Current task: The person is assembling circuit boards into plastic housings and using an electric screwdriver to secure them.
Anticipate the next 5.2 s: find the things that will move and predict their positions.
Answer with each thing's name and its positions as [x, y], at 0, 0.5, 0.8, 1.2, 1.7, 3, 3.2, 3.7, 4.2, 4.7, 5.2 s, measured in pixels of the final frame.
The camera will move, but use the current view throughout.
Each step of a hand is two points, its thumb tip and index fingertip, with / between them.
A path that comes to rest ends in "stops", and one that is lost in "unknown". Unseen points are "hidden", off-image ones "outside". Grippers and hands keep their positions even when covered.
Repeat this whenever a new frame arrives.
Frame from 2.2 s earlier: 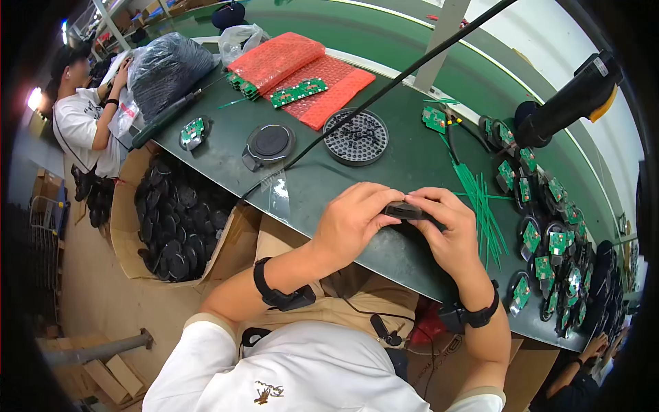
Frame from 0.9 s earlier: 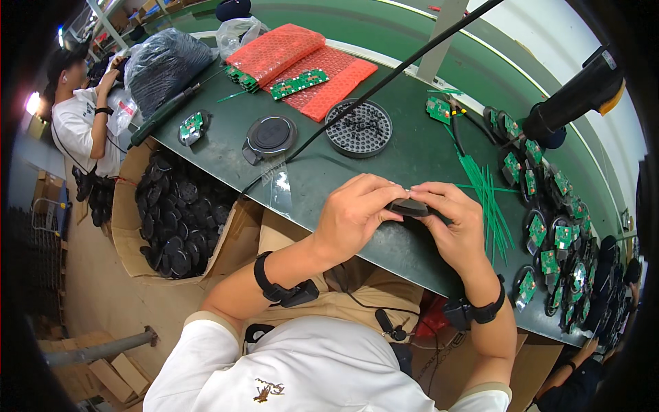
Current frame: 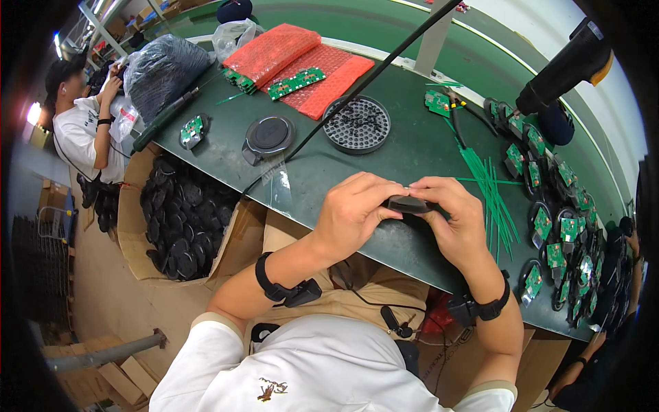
black round housing with green circuit board: [408, 204] [415, 217] [417, 203] [405, 212] stops
left hand: [398, 214]/[404, 191] [395, 227]/[409, 218] [387, 209]/[405, 194] [398, 197]/[395, 178] [397, 199]/[394, 180] [394, 249]/[399, 206] [395, 248]/[400, 204] [397, 252]/[407, 217] [396, 253]/[404, 219] [398, 250]/[406, 215] [306, 156]/[307, 148]
right hand: [421, 211]/[416, 190] [418, 207]/[405, 194] [425, 199]/[427, 174] [412, 210]/[416, 180] [418, 203]/[413, 176] [420, 201]/[420, 181] [421, 202]/[419, 192] [422, 202]/[420, 193] [423, 213]/[423, 199] [422, 214]/[418, 194] [423, 216]/[419, 192]

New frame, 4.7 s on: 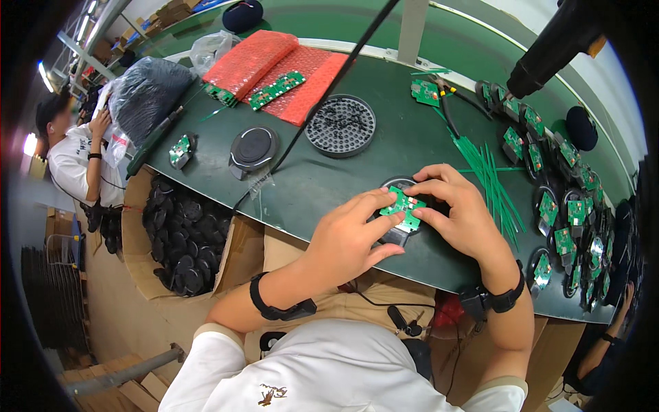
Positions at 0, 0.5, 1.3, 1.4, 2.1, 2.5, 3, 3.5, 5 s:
black and orange electric screwdriver: [556, 49] [556, 49] [556, 49] [556, 49] [579, 74] [589, 93] [500, 93] [491, 101] [482, 110]
left hand: [396, 252]/[401, 216] [290, 166]/[290, 157] [362, 169]/[358, 164] [362, 165]/[357, 159] [360, 140]/[357, 136] [387, 181]/[388, 175] [399, 192]/[401, 178] [398, 193]/[401, 181] [402, 245]/[397, 208]
right hand: [418, 212]/[412, 191] [420, 214]/[413, 190] [490, 161]/[497, 155] [512, 147]/[520, 142] [577, 81]/[542, 18] [589, 82]/[553, 28] [438, 92]/[440, 72] [421, 104]/[431, 87] [404, 119]/[416, 106]

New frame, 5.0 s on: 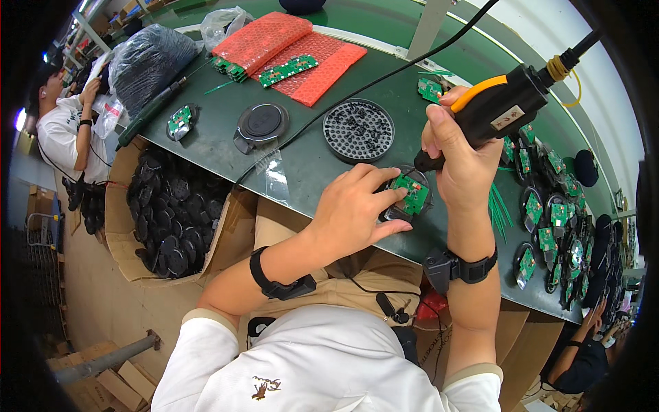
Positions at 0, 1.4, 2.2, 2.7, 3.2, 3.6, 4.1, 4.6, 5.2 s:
black round housing with green circuit board: [408, 195] [409, 195] [410, 196] [414, 201] [415, 207] stops
black and orange electric screwdriver: [489, 111] [484, 107] [571, 125] [557, 130] [508, 119] [496, 125] [494, 124] [486, 133] [472, 128]
left hand: [402, 228]/[400, 193] [400, 234]/[403, 198] [396, 238]/[408, 200] [392, 245]/[411, 206] [401, 248]/[408, 208] [402, 248]/[408, 209] [403, 248]/[409, 209] [402, 248]/[407, 210] [404, 242]/[407, 207]
right hand: [427, 108]/[437, 99] [415, 110]/[425, 100] [552, 96]/[548, 70] [551, 108]/[548, 86] [448, 112]/[456, 99] [437, 122]/[445, 108] [431, 123]/[444, 107] [422, 137]/[438, 124] [422, 136]/[429, 118]

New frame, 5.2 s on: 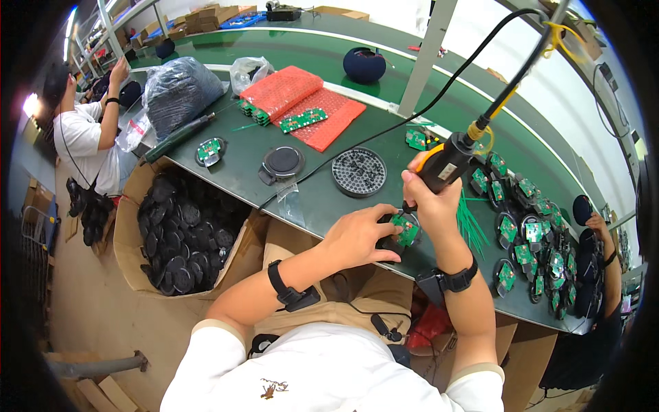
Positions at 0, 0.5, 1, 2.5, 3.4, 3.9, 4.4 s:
black round housing with green circuit board: [405, 229] [402, 232] [402, 232] [387, 225] [342, 244] stops
black and orange electric screwdriver: [444, 165] [507, 114] [521, 112] [522, 111] [499, 109] [503, 105] [503, 101]
left hand: [395, 260]/[397, 232] [394, 258]/[399, 231] [390, 260]/[401, 232] [382, 253]/[383, 223] [397, 230]/[398, 208] [411, 241]/[410, 219] [417, 237]/[419, 217]
right hand: [406, 172]/[410, 160] [489, 105]/[489, 90] [424, 226]/[429, 209] [489, 152]/[501, 140] [477, 147]/[446, 133] [497, 153]/[451, 115] [498, 154]/[459, 116]

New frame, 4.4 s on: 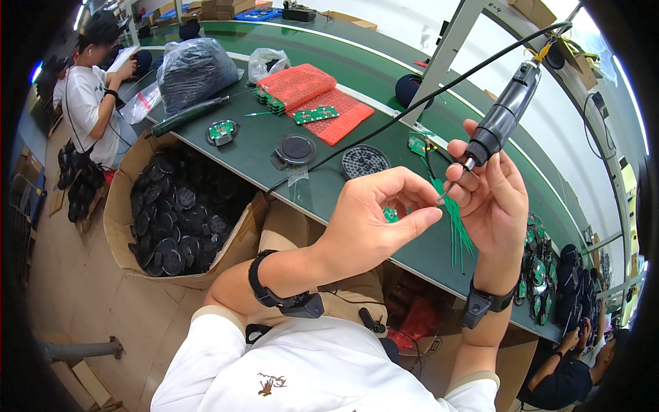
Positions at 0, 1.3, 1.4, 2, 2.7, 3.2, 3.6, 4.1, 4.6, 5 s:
black round housing with green circuit board: [390, 213] [402, 223] [402, 223] [402, 229] [399, 247] [397, 248] [405, 247] [535, 306] hidden hidden
left hand: [432, 216]/[434, 199] [384, 255]/[393, 221] [384, 257]/[394, 222] [388, 266]/[395, 222] [383, 248]/[392, 231] [381, 249]/[391, 234] [382, 244]/[397, 225] [373, 229]/[382, 222] [385, 236]/[389, 230] [387, 230]/[390, 223]
right hand: [499, 153]/[470, 122] [416, 242]/[427, 216] [416, 242]/[428, 216] [410, 255]/[429, 225] [412, 257]/[417, 250] [411, 258]/[412, 253] [427, 263]/[429, 259] [548, 309]/[548, 311] [550, 319]/[551, 314] [562, 286]/[562, 281]

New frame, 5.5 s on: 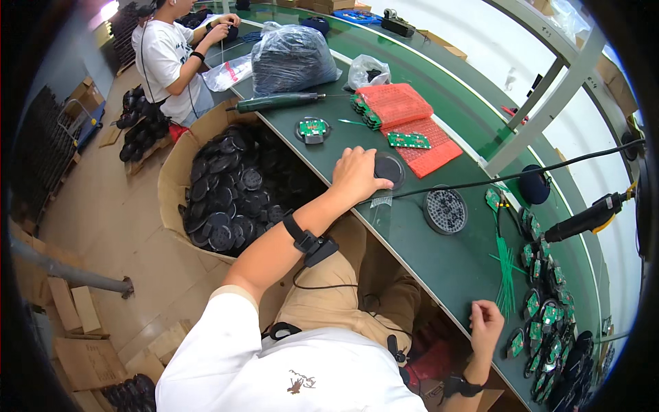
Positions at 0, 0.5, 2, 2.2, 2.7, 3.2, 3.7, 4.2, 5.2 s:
black round plastic housing: [383, 170] [437, 240] [453, 260] [455, 263] [455, 269] stops
green circuit board: [493, 199] [493, 199] [473, 249] [469, 254] [466, 256] [459, 256] [456, 261] [450, 264] [450, 266]
left hand: [383, 178]/[374, 153] [426, 240]/[434, 223] [439, 289]/[456, 262] [445, 281]/[458, 253] [452, 250]/[460, 243] [444, 256]/[453, 247] [439, 283]/[453, 246] [436, 289]/[451, 253] [437, 291]/[451, 260]
right hand: [478, 306]/[477, 307] [473, 283]/[472, 278] [493, 243]/[483, 248] [486, 246]/[476, 252] [479, 257]/[474, 252] [467, 262]/[472, 249] [466, 264]/[467, 258] [455, 273]/[460, 263] [452, 275]/[456, 262]

